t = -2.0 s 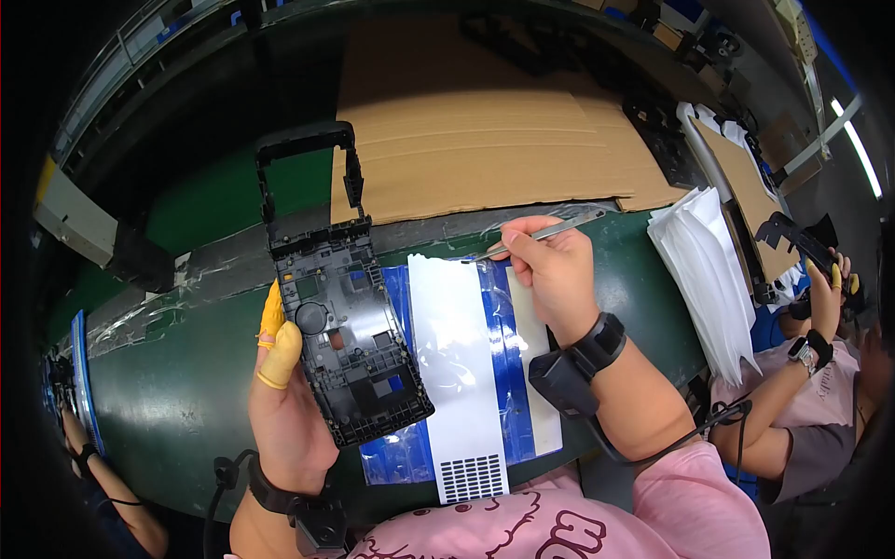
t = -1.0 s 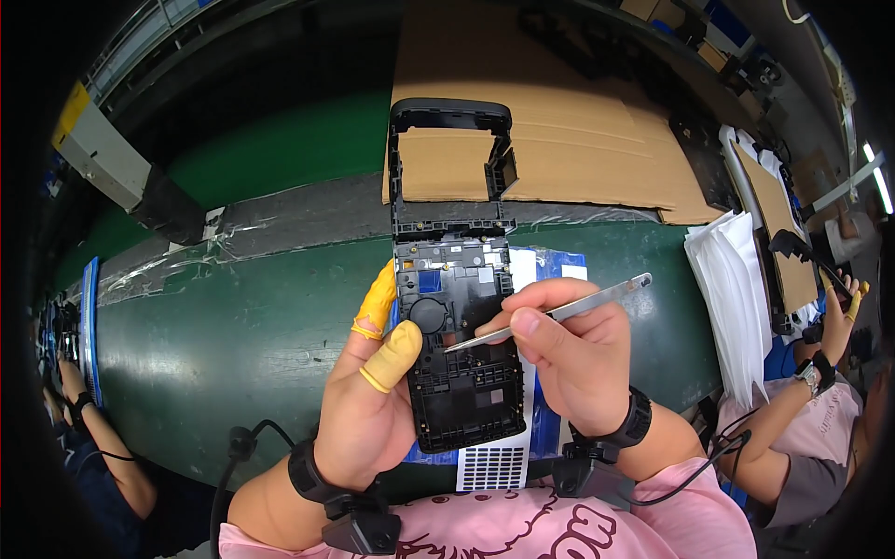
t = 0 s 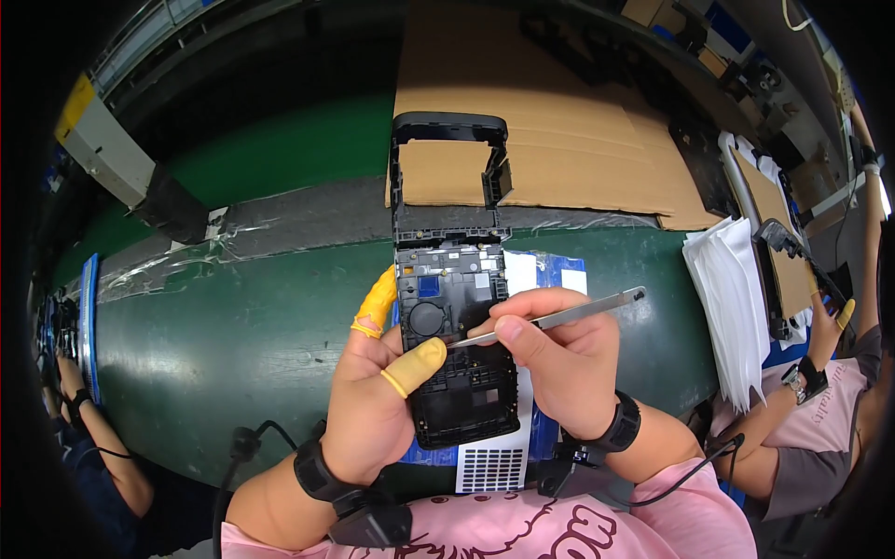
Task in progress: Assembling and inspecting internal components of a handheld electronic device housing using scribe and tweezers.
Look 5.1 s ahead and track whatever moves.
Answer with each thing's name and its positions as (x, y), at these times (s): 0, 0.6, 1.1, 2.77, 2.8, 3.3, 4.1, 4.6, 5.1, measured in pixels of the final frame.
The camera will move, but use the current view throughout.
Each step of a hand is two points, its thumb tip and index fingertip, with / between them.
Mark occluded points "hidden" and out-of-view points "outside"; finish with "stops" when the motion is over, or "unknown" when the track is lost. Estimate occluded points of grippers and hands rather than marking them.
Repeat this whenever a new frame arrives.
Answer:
metal tweezers: (548, 320) (626, 242) (668, 223) (685, 310) (676, 329) (504, 506) (516, 491) (524, 481) (515, 474)
black plastic device housing: (453, 286) (325, 101) hidden (243, 138) stops
black plastic device housing: (702, 166) (702, 166) (702, 166) (362, 320) (337, 325) (316, 317) (314, 288) stops
white sheet with black stickers: (519, 384) (519, 384) (519, 384) (519, 384) (519, 384) (498, 374) (553, 173) (515, 303) (500, 309)
left hand: (435, 339)/(413, 264) (325, 97)/(295, 90) (577, 103)/(582, 77) (299, 322)/(306, 274) (286, 337)/(287, 290) (330, 369)/(323, 321) (394, 376)/(451, 334) (529, 259)/(519, 232) (512, 265)/(490, 243)
right hand: (506, 325)/(498, 310) (604, 230)/(599, 225) (656, 203)/(649, 204) (667, 298)/(646, 300) (654, 331)/(629, 335) (541, 484)/(516, 467) (669, 258)/(674, 220) (550, 451)/(539, 432) (542, 447)/(527, 428)

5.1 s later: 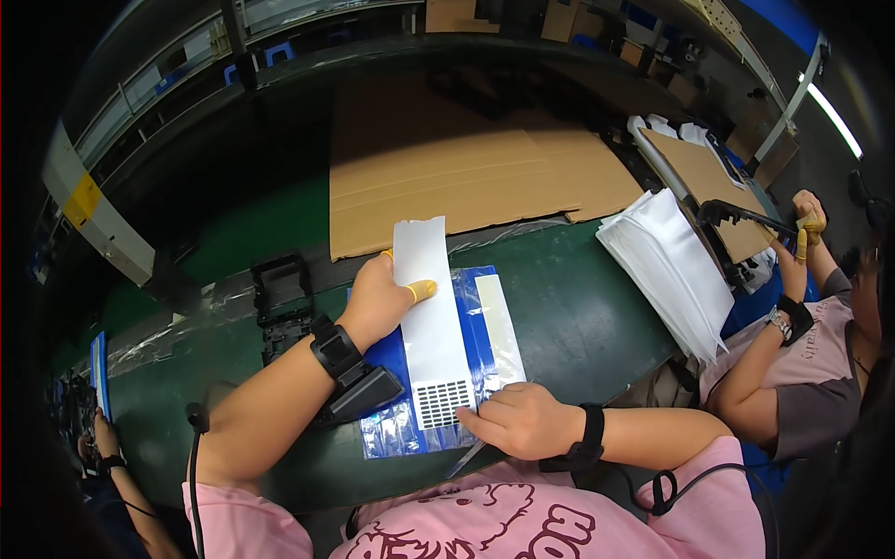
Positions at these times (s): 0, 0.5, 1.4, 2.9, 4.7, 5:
metal tweezers: (468, 456) (484, 420) (512, 347) (507, 355) (454, 330) (495, 348)
black plastic device housing: (287, 314) (287, 314) (274, 348) (341, 319) (343, 313) (314, 311)
left hand: (433, 286)/(416, 274) (417, 276)/(392, 251) (242, 361)/(236, 355) (310, 340)/(314, 315) (359, 396)/(324, 313) (318, 371)/(304, 307)
right hand: (488, 430)/(467, 413) (427, 398)/(422, 389) (486, 361)/(475, 355) (467, 373)/(466, 363) (433, 345)/(442, 324) (465, 362)/(477, 349)

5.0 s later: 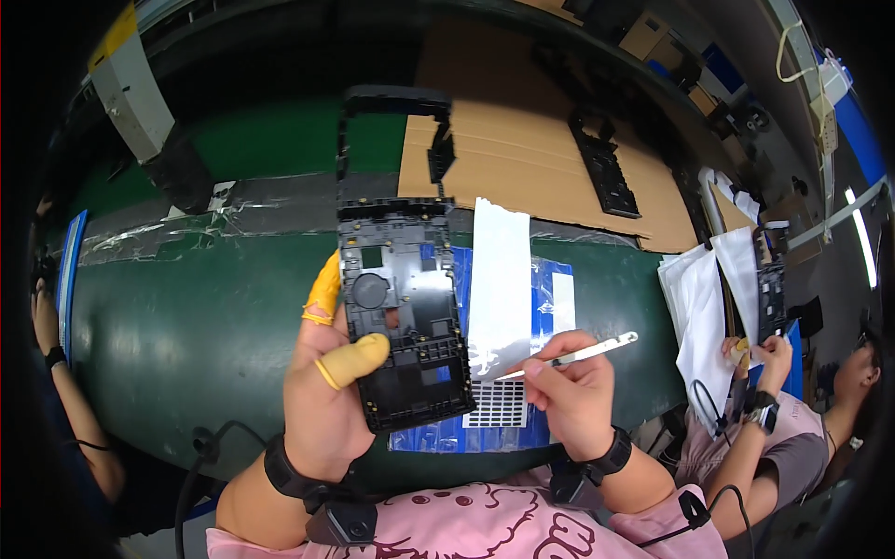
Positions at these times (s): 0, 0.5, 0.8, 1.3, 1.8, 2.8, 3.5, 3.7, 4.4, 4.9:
metal tweezers: (566, 359) (556, 363) (562, 361) (547, 355) (539, 351) (533, 344) (642, 329) (655, 335) (636, 329) (639, 343)
black plastic device housing: (401, 268) (399, 286) (404, 284) (461, 305) (460, 306) (454, 303) (404, 259) (366, 127) hidden hidden
black plastic device housing: (604, 164) (604, 164) (604, 164) (604, 164) (604, 164) (604, 164) (604, 164) (604, 164) (594, 157) (473, 200)
left hand: (391, 353)/(370, 253) (365, 314)/(360, 265) (361, 298)/(370, 264) (420, 335)/(420, 287) (418, 339)/(419, 290) (415, 340)/(418, 287) (395, 305)/(388, 234) (359, 138)/(361, 118) (575, 152)/(557, 145) (349, 191)/(372, 178)
right hand: (531, 365)/(545, 354) (514, 372)/(525, 362) (523, 371)/(535, 361) (508, 369)/(524, 336) (501, 357)/(520, 330) (497, 353)/(506, 329) (621, 326)/(629, 312) (641, 326)/(646, 321) (620, 326)/(622, 319) (614, 347)/(616, 329)

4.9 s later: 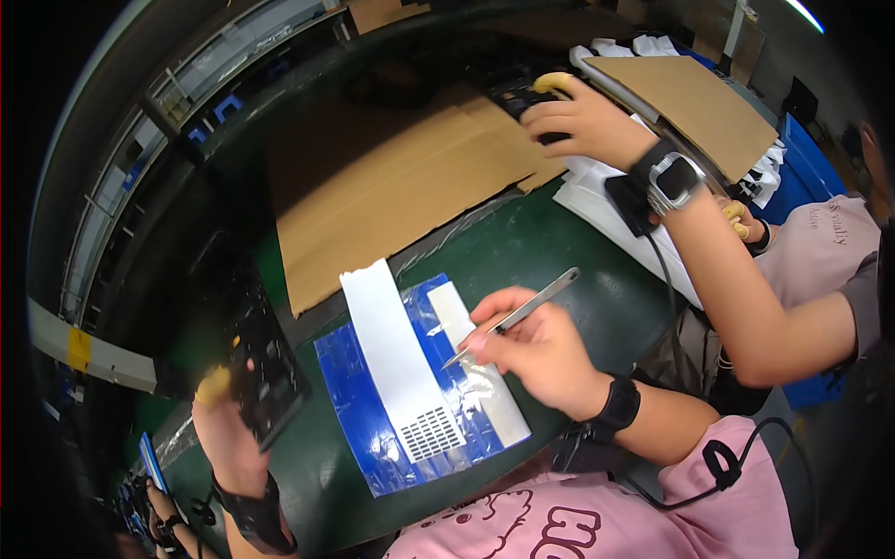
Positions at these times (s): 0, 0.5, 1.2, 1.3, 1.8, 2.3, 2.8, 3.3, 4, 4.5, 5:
metal tweezers: (512, 319) (476, 371) (479, 367) (459, 366) (388, 399) (388, 398) (389, 394) (465, 378) (467, 375) (383, 385) (383, 380)
black plastic device housing: (249, 342) (293, 389) (306, 377) (313, 375) (310, 386) (312, 385) (309, 379) (283, 380) (310, 385) (330, 382) (332, 383)
left hand: (218, 370)/(229, 350) (279, 418)/(274, 383) (301, 407)/(290, 376) (308, 407)/(298, 372) (305, 413)/(302, 377) (308, 411)/(301, 376) (332, 429)/(297, 374) (286, 439)/(273, 372) (293, 408)/(291, 377) (314, 413)/(315, 377) (316, 413)/(318, 376)
right hand: (473, 344)/(476, 321) (442, 393)/(441, 373) (454, 381)/(456, 357) (440, 380)/(440, 351) (364, 419)/(360, 390) (364, 418)/(361, 389) (362, 416)/(356, 385) (437, 396)/(433, 376) (442, 391)/(438, 369) (357, 408)/(353, 376) (361, 400)/(357, 368)

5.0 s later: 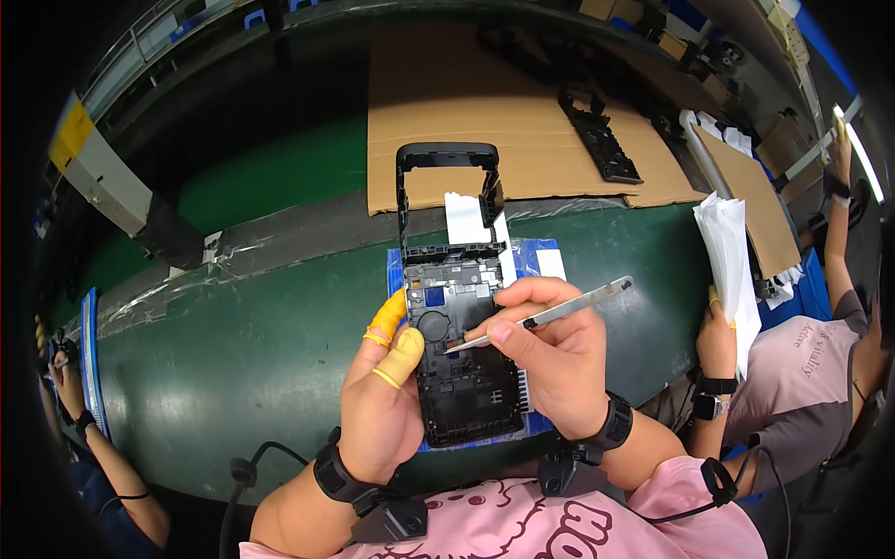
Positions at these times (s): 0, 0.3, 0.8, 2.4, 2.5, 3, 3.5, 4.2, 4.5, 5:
metal tweezers: (538, 317) (537, 318) (549, 314) (663, 316) (670, 337) (589, 343) (593, 337) (518, 353) (526, 376) (533, 363)
black plastic device housing: (459, 300) (457, 300) (451, 304) (247, 164) stops
black plastic device housing: (600, 140) (600, 140) (600, 140) (556, 182) (455, 267) (425, 321) (447, 306) (412, 335) (418, 327) (423, 317)
left hand: (416, 331)/(418, 286) (414, 331)/(418, 287) (404, 333)/(409, 289) (491, 172)/(492, 169) (384, 267)/(387, 247) (357, 323)/(363, 293) (412, 334)/(393, 279) (374, 353)/(368, 289) (386, 338)/(382, 281) (395, 339)/(384, 282)
right hand: (497, 332)/(503, 295) (497, 328)/(500, 293) (516, 321)/(524, 285) (639, 316)/(640, 303) (646, 334)/(648, 318) (554, 351)/(555, 339) (556, 347)/(556, 334) (481, 370)/(478, 348) (488, 390)/(494, 365) (493, 380)/(497, 346)

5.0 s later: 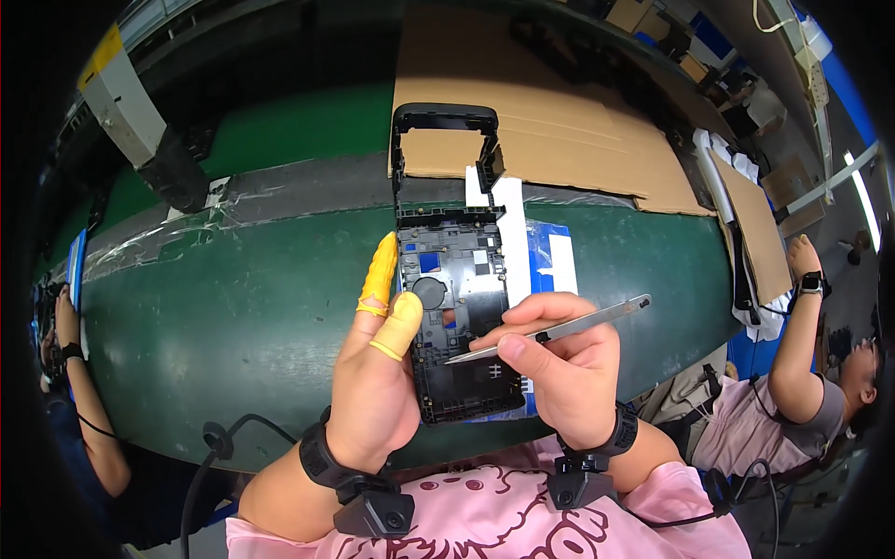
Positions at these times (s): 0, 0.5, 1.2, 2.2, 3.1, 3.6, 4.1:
metal tweezers: (548, 334) (548, 332) (547, 330) (579, 326) (549, 310) stops
black plastic device housing: (453, 270) (451, 270) (449, 269) (406, 269) (467, 280) stops
right hand: (508, 346)/(513, 313) (506, 345)/(511, 312) (503, 342)/(504, 310) (542, 333)/(543, 315) (508, 321)/(512, 296) (509, 313)/(512, 288) (504, 317)/(506, 293)

